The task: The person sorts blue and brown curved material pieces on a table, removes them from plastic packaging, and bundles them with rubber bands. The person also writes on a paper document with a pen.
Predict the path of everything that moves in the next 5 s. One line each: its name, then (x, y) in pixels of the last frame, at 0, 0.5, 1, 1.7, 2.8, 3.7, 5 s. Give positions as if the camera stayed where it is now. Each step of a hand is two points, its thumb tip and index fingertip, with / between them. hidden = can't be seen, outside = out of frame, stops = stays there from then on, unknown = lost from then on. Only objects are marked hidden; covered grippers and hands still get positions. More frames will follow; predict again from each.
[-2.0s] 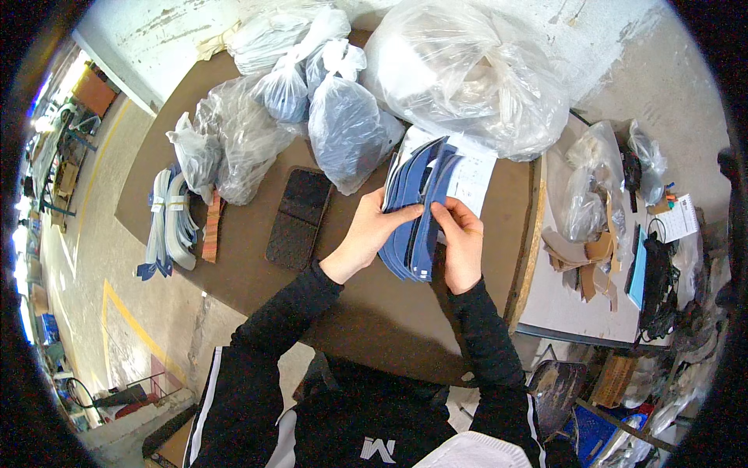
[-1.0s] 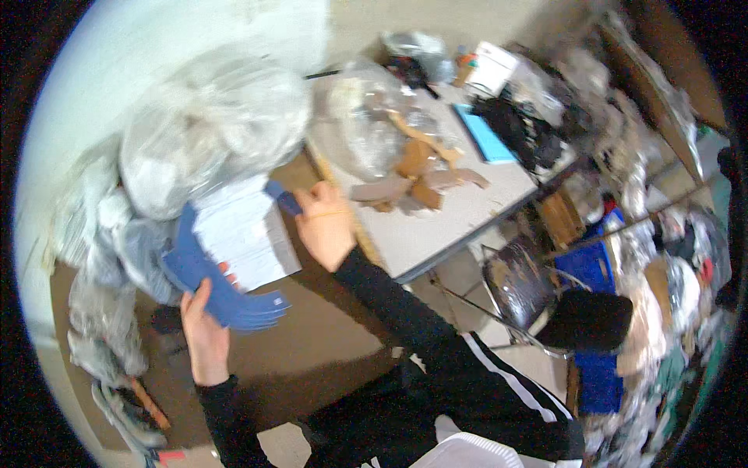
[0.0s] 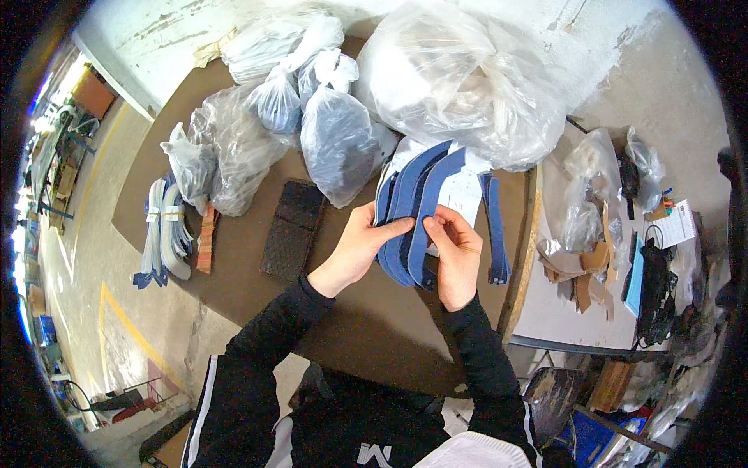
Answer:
stack of blue curved material pieces: (406, 216) (388, 203) (401, 223) (383, 202) (384, 205) (398, 214) (383, 201)
bunch of long curved blue pieces: (428, 205) (437, 215) (450, 206) (443, 211) (437, 219) (414, 216) (416, 202)
left hand: (408, 223)/(414, 208) (396, 211)/(403, 201) (410, 236)/(416, 228) (389, 206)/(398, 193) (390, 200)/(404, 196) (399, 209)/(407, 201) (405, 216)/(399, 195)
right hand: (428, 220)/(429, 210) (447, 213)/(466, 195) (505, 207)/(504, 191) (436, 222)/(443, 205) (438, 225)/(439, 217) (406, 231)/(413, 212) (415, 228)/(418, 214)

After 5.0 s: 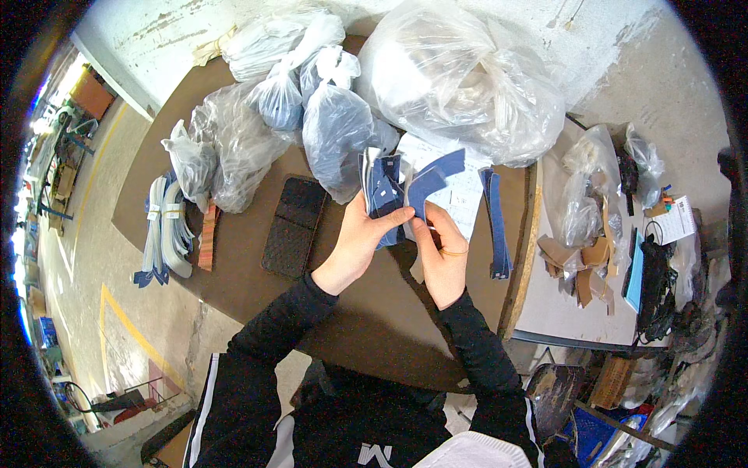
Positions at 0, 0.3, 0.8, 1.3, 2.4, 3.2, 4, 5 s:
stack of blue curved material pieces: (386, 197) (384, 197) (400, 205) (378, 204) (387, 200) (394, 203) (400, 207) (390, 199)
bunch of long curved blue pieces: (418, 197) (429, 199) (439, 208) (455, 219) (414, 215) (420, 215) (503, 216) (504, 226)
left hand: (407, 211)/(401, 190) (399, 208)/(399, 189) (413, 214)/(415, 203) (388, 196)/(399, 189) (402, 207)/(407, 196) (411, 215)/(413, 203) (405, 205)/(419, 190) (402, 207)/(402, 189)
right hand: (417, 223)/(420, 209) (430, 220)/(427, 209) (444, 212)/(432, 208) (460, 212)/(448, 198) (417, 223)/(424, 201) (429, 213)/(427, 212) (508, 214)/(512, 210) (447, 216)/(445, 217)

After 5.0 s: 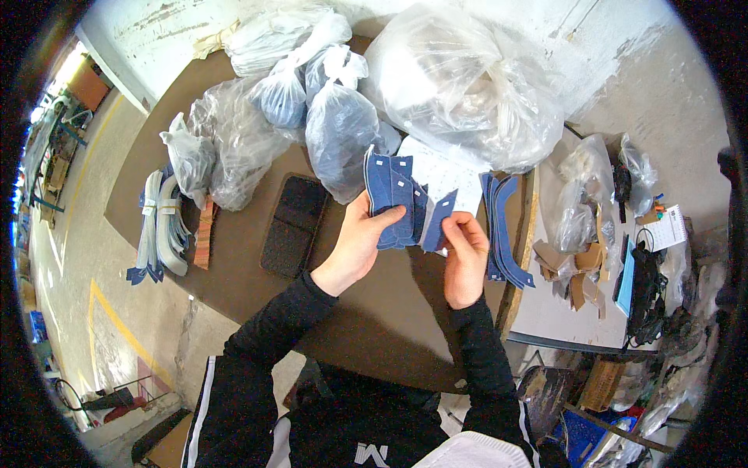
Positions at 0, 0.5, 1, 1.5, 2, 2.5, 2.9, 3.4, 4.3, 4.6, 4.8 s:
stack of blue curved material pieces: (392, 201) (387, 204) (393, 206) (390, 209) (389, 211) (384, 205) (367, 186) (385, 195) (422, 222) stops
bunch of small blue pieces: (437, 220) (426, 223) (434, 225) (438, 223) (432, 227) (418, 216) (431, 213) (497, 215) (507, 226) stops
left hand: (403, 209)/(403, 192) (410, 218)/(409, 199) (414, 217)/(413, 200) (415, 221)/(417, 210) (409, 218)/(412, 207) (412, 222)/(412, 209) (368, 181)/(389, 181) (391, 196)/(400, 196) (419, 230)/(426, 221) (409, 213)/(422, 205) (407, 213)/(418, 206)
right hand: (448, 220)/(446, 221) (432, 226)/(433, 226) (439, 227)/(443, 227) (440, 230)/(444, 222) (442, 230)/(448, 226) (425, 227)/(427, 210) (448, 228)/(446, 210) (503, 222)/(510, 212) (447, 228)/(451, 220) (454, 227)/(458, 221) (447, 230)/(450, 224)

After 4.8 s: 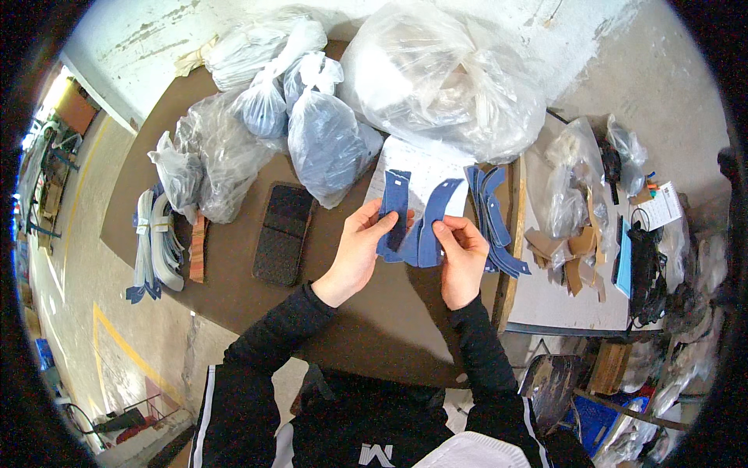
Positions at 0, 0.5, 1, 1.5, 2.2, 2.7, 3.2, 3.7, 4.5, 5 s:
stack of blue curved material pieces: (409, 220) (407, 217) (407, 226) (400, 226) (379, 213) (415, 224) (432, 225) (437, 217) (395, 214) (394, 213)
bunch of long curved blue pieces: (493, 228) (493, 228) (493, 228) (493, 228) (477, 209) (453, 227) hidden hidden hidden hidden
bunch of small blue pieces: (496, 216) (496, 216) (496, 216) (496, 216) (472, 217) (450, 212) hidden hidden hidden hidden
left hand: (393, 212)/(404, 205) (406, 226)/(408, 205) (391, 211)/(405, 207) (397, 217)/(405, 211) (380, 198)/(402, 193) (401, 224)/(418, 211) (413, 233)/(418, 209) (419, 248)/(421, 211) (389, 207)/(401, 207) (393, 211)/(401, 210)
right hand: (435, 226)/(437, 220) (446, 222)/(457, 198) (421, 233)/(422, 219) (423, 232)/(431, 204) (473, 226)/(490, 212) (445, 224)/(454, 206) (428, 231)/(437, 206) (423, 237)/(447, 216) (444, 214)/(445, 197) (437, 212)/(447, 203)

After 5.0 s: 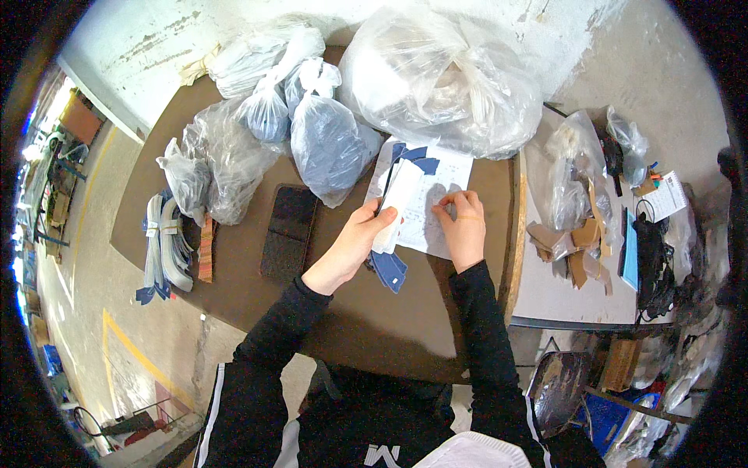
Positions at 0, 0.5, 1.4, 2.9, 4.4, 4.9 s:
stack of blue curved material pieces: (395, 211) (401, 223) (402, 220) (395, 208) (407, 259) (385, 191)
left hand: (394, 209)/(402, 207) (409, 225)/(409, 219) (414, 224)/(414, 218) (384, 195)/(405, 199) (405, 263)/(407, 259) (381, 195)/(392, 187)
right hand: (438, 209)/(448, 199) (421, 220)/(422, 203) (422, 218)/(418, 202) (409, 232)/(409, 207) (407, 284)/(441, 213) (448, 296)/(508, 227)

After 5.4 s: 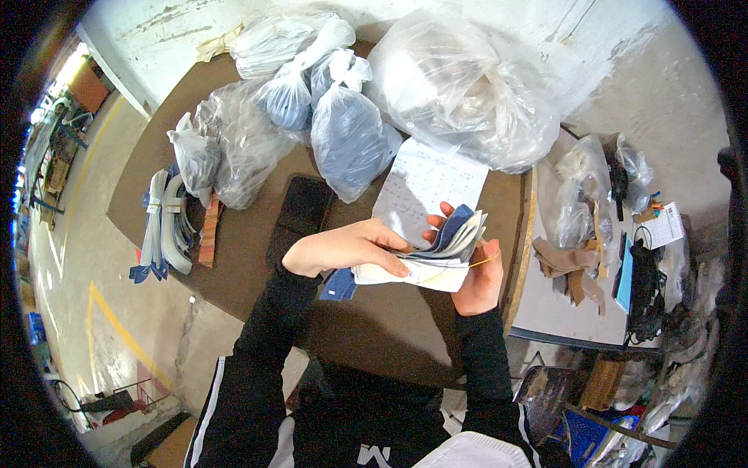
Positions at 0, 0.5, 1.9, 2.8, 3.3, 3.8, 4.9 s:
stack of blue curved material pieces: (418, 263) (398, 232) (390, 176) (413, 254) (441, 207) (471, 201) (156, 226)
yellow rubber band: (456, 268) (416, 284) (404, 188) (447, 261) (442, 213) hidden hidden
left hand: (405, 276)/(415, 268) (406, 235)/(397, 233) (383, 180)/(397, 170) (418, 256)/(415, 250) (432, 240)/(432, 200) (450, 241)/(466, 227) (155, 231)/(146, 224)
right hand: (500, 241)/(444, 210) (398, 335)/(395, 316) (498, 249)/(502, 247) (426, 265)/(429, 251) (428, 236)/(451, 202) (463, 238)/(473, 216) (410, 254)/(410, 230)

